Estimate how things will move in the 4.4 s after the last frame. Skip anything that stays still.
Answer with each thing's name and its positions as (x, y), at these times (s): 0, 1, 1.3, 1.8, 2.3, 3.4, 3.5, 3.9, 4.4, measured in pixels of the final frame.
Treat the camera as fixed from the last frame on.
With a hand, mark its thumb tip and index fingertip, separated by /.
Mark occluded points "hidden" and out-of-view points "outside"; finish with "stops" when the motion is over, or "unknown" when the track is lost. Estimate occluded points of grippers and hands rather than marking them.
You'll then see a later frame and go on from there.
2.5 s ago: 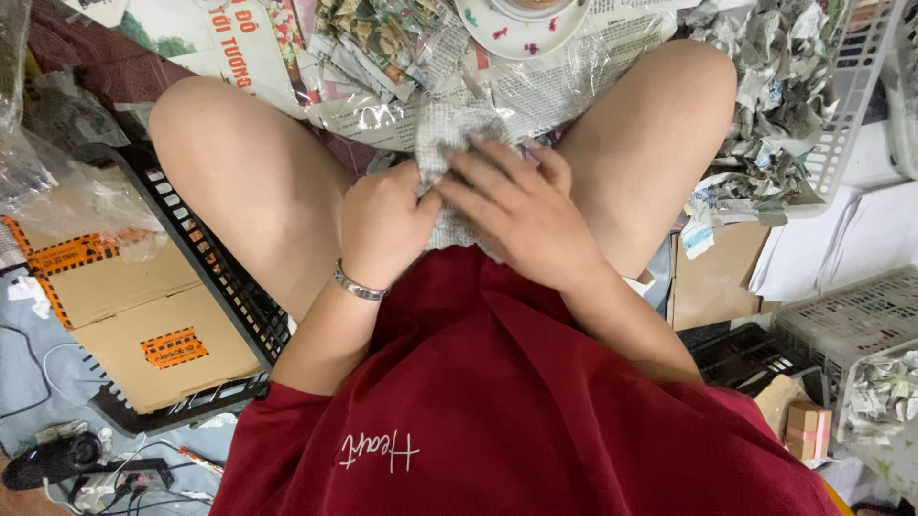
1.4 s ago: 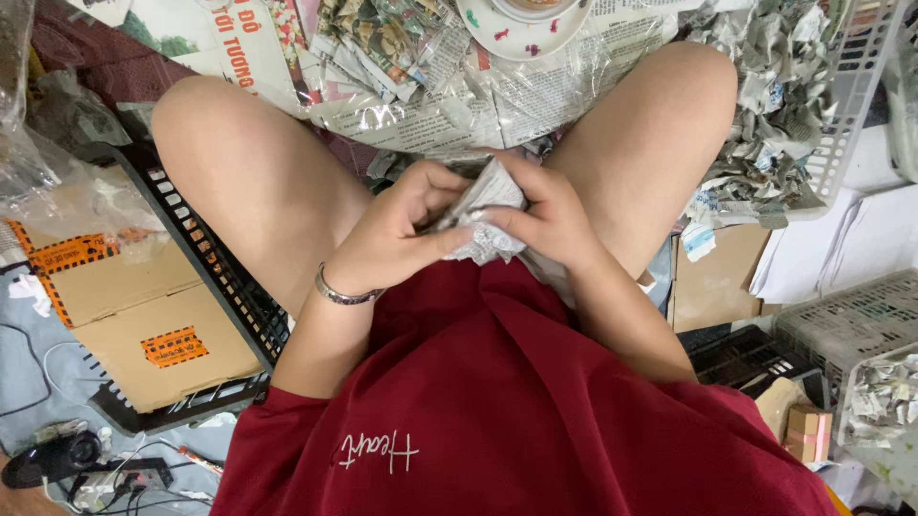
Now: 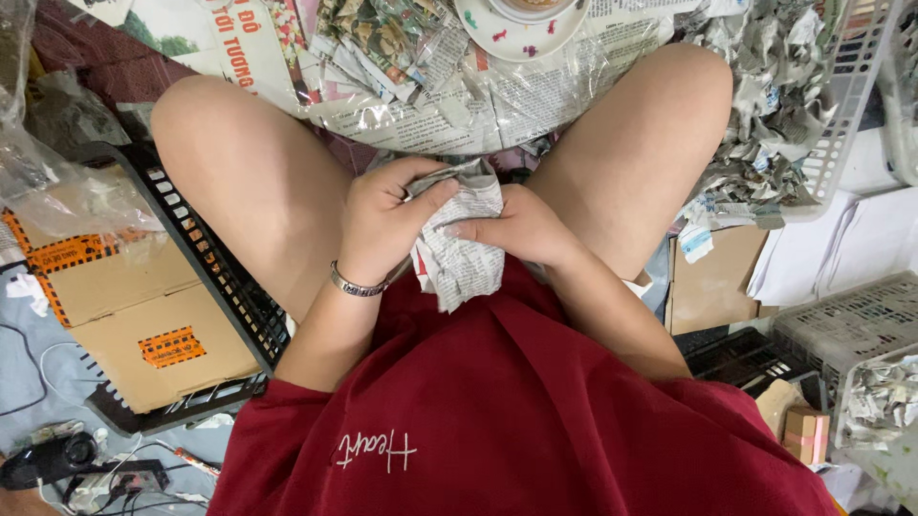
small newspaper piece with blue lettering: (459, 232) (457, 259) (464, 198) (466, 204) (452, 171) (377, 50) (374, 40) (400, 42) (397, 31)
small clear glass vessel: hidden hidden hidden hidden hidden (444, 42) (453, 46) (423, 17) outside
left hand: (448, 189)/(444, 173) (449, 225)/(454, 203) (450, 196)/(366, 98) (432, 205)/(444, 181) (448, 184)/(436, 165) (352, 58)/(370, 55) (355, 54)/(370, 51) (375, 38)/(360, 40) (359, 339)/(348, 303)
right hand: (458, 234)/(446, 214) (469, 257)/(457, 215) (476, 201)/(467, 179) (481, 199)/(469, 187) (475, 165)/(469, 138) (456, 98)/(472, 45) (460, 101)/(474, 42) (417, 80)/(418, 21) (412, 93)/(411, 28)

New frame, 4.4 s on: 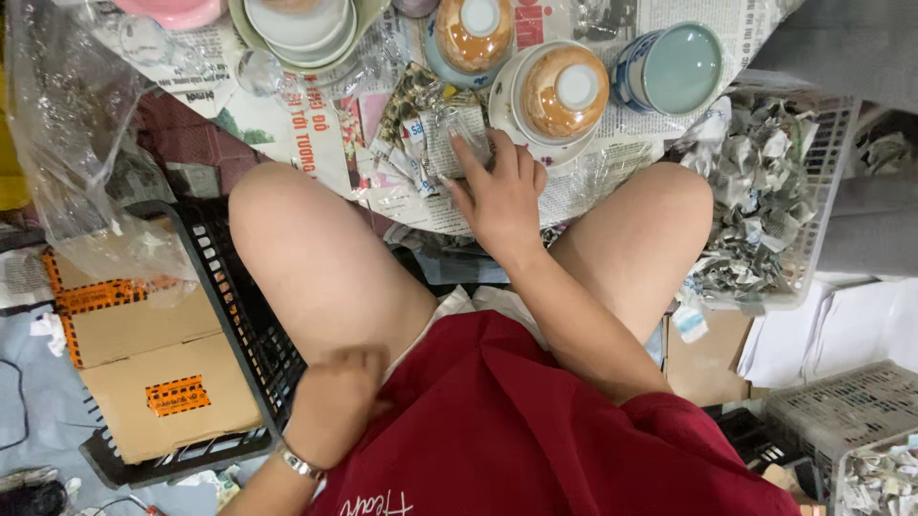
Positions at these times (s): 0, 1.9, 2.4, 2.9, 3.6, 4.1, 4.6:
newspaper sheet with blue band and photos: hidden hidden hidden outside (486, 303) (457, 274) (452, 261)
small clear glass vessel: (456, 115) hidden hidden hidden (452, 138) stops
left hand: (381, 406)/(374, 370) (334, 199)/(345, 200) (330, 182)/(341, 179) (329, 159)/(340, 157) (437, 341)/(441, 204) (429, 260)/(438, 197) (418, 267)/(425, 198)
right hand: (453, 189)/(458, 141) outside unknown

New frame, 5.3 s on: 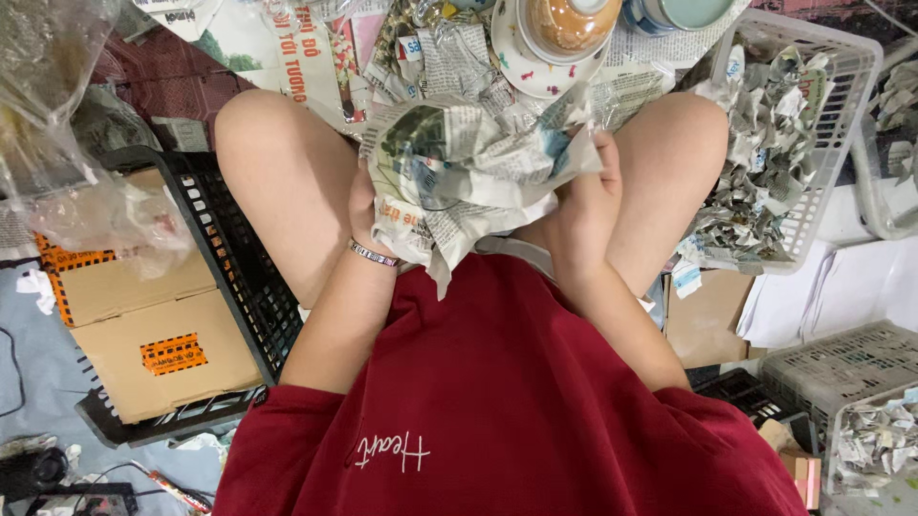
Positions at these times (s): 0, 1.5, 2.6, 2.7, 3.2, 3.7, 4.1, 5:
newspaper sheet with blue band and photos: (456, 179) (467, 188) (457, 163) (472, 153) (474, 175) (470, 164) (478, 160) (549, 189)
tall clear drinking glass: hidden hidden (515, 186) (594, 140) outside outside stops
left hand: (367, 161)/(412, 131) (392, 147)/(435, 137) (398, 145)/(406, 128) (401, 146)/(408, 130) (409, 150)/(418, 136) (408, 152)/(422, 143) (423, 158)/(434, 134) (453, 206)/(461, 150)
right hand: (576, 150)/(576, 135) (591, 128)/(594, 118) (594, 217)/(579, 199) (666, 150)/(656, 139) outside outside (534, 189)/(578, 95) (708, 145)/(736, 109)

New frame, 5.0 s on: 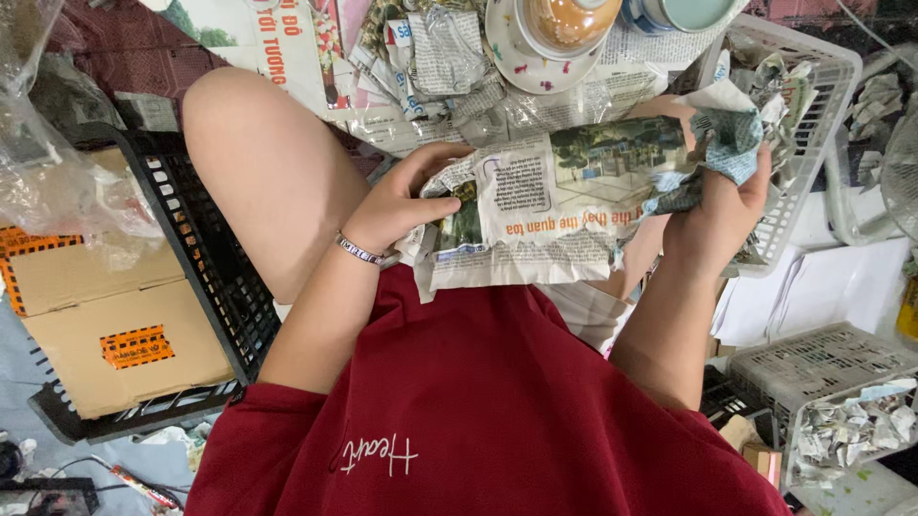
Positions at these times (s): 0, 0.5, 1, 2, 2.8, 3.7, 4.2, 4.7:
newspaper sheet with blue band and photos: (552, 193) (496, 177) (327, 114) (299, 151) (339, 192) (347, 183) (508, 163) (517, 165)
torn bluish newspaper scrap: (724, 136) (730, 143) (788, 213) (722, 221) (663, 208) hidden hidden hidden
left hand: (456, 206)/(465, 150) (405, 136)/(412, 125) (379, 123)/(392, 113) (394, 130)/(406, 125) (388, 149)/(391, 144) (446, 170)/(436, 140) (511, 225)/(506, 168) (533, 222)/(472, 138)
right hand: (710, 157)/(739, 123) (724, 158)/(715, 132) (752, 196)/(762, 194) (695, 223)/(708, 216) (641, 228)/(646, 226) (569, 303)/(663, 213) (510, 291)/(549, 178) (586, 203)/(570, 196)

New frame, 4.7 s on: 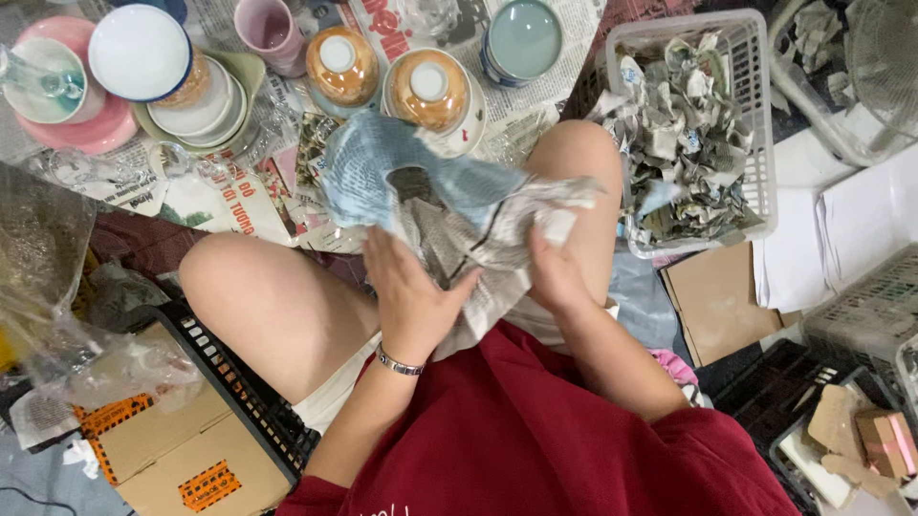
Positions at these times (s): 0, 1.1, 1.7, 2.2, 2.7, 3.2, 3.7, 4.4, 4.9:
newspaper sheet with blue band and photos: (452, 222) (603, 264) (537, 253) (551, 227) (560, 253) (561, 220) (564, 213) (523, 244) (500, 270)
left hand: (469, 266)/(387, 221) (560, 281)/(588, 232) (567, 272)/(572, 225) (522, 243)/(504, 199) (541, 291)/(560, 247) (526, 294)/(539, 255) (533, 238)/(509, 228) (477, 242)/(473, 234) (474, 276)/(477, 261)
right hand: (534, 228)/(525, 226) (713, 236)/(701, 205) (546, 266)/(559, 214) (550, 248)/(579, 203) (614, 272)/(593, 261) (602, 245)/(614, 246) (606, 214)/(616, 213) (558, 272)/(548, 237) (548, 277)/(549, 229)

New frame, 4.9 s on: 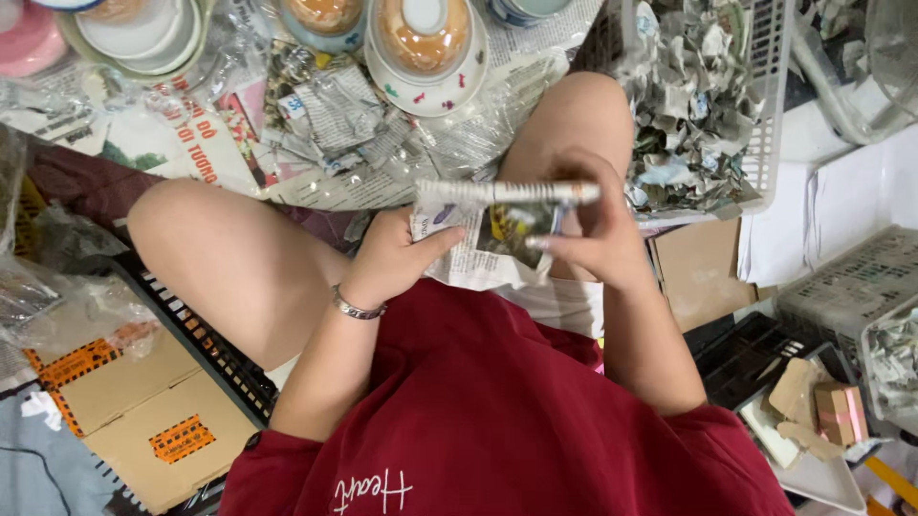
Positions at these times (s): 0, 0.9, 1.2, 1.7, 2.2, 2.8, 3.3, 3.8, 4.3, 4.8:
newspaper sheet with blue band and photos: (491, 229) (462, 227) (483, 262) (431, 232) (388, 171) (406, 219) (397, 216) (392, 221) (341, 165) (344, 138)
small clear glass vessel: (324, 83) (324, 83) (324, 83) (324, 83) (324, 83) (324, 83) (324, 83) (324, 83) (324, 83) (372, 135)
left hand: (462, 235)/(466, 218) (424, 222)/(423, 181) (453, 257)/(471, 226) (416, 219)/(334, 157) (381, 200)/(381, 206) (394, 222)/(393, 205) (392, 244)/(382, 220) (388, 235)/(373, 206) (344, 181)/(325, 158) (353, 148)/(316, 120)
right hand: (541, 241)/(547, 188) (531, 244)/(514, 175) (489, 277)/(477, 225) (463, 231)/(462, 221) (397, 236)/(364, 184) (412, 229)/(397, 191) (414, 224)/(407, 200) (415, 212)/(416, 200) (385, 170)/(362, 117) (391, 176)/(380, 134)

